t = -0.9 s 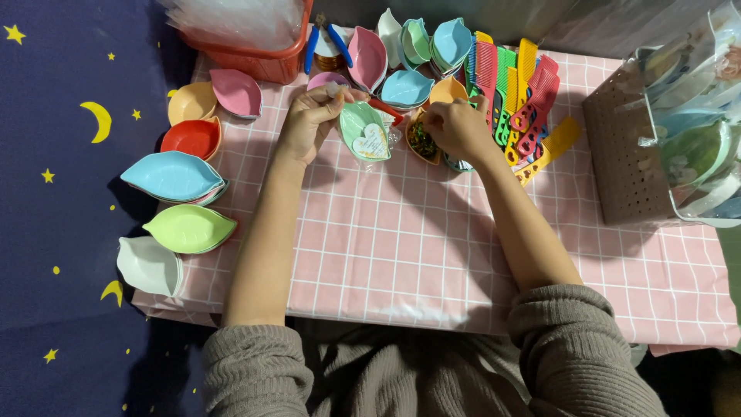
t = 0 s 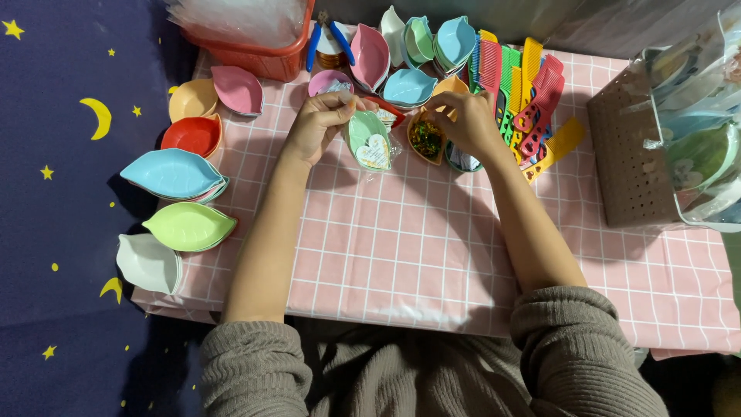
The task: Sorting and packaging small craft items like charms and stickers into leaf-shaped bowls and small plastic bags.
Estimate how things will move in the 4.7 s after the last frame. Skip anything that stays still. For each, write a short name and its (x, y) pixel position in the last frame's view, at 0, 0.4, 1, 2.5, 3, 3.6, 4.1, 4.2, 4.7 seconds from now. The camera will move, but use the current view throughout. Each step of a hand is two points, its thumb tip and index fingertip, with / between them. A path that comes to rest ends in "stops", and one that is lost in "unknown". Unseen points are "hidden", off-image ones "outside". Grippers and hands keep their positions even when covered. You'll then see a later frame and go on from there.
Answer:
clear plastic bag with green leaf bowl and heart sticker: (369, 140) (369, 142) (371, 144) (366, 150) (342, 134) (341, 142) (346, 146) (347, 151) (341, 174)
left hand: (360, 101)/(364, 106) (361, 104)/(367, 109) (362, 106)/(367, 111) (358, 118)/(363, 117) (332, 110)/(335, 107) (334, 116)/(327, 106) (331, 119)/(323, 102) (335, 123)/(329, 103) (347, 146)/(340, 114)
right hand: (433, 115)/(430, 109) (435, 134)/(442, 128) (433, 125)/(434, 124) (373, 117)/(366, 103) (339, 108)/(331, 105) (343, 112)/(336, 97) (338, 118)/(336, 85) (333, 126)/(334, 96) (340, 157)/(336, 138)

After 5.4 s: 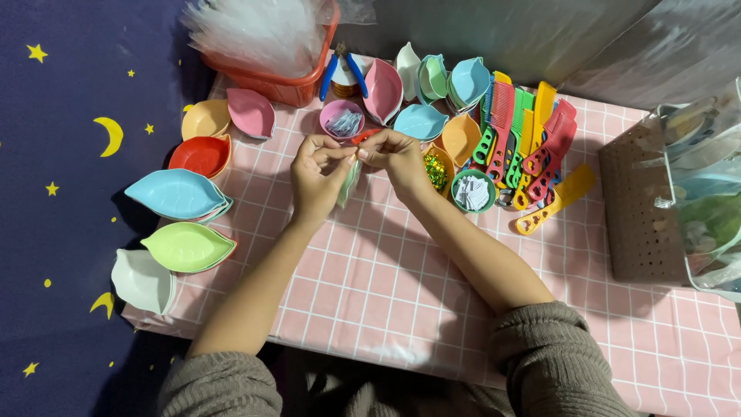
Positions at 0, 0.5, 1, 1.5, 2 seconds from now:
clear plastic bag with green leaf bowl and heart sticker: (348, 182) (351, 167) (354, 169) (351, 164) (347, 163)
left hand: (352, 159)/(336, 146) (367, 168)/(361, 144) (369, 168)/(366, 147) (363, 165)/(363, 143) (361, 171)/(350, 136)
right hand: (353, 151)/(360, 146) (360, 143)/(367, 134) (370, 146)/(372, 136) (370, 137)/(368, 126) (357, 142)/(358, 122)

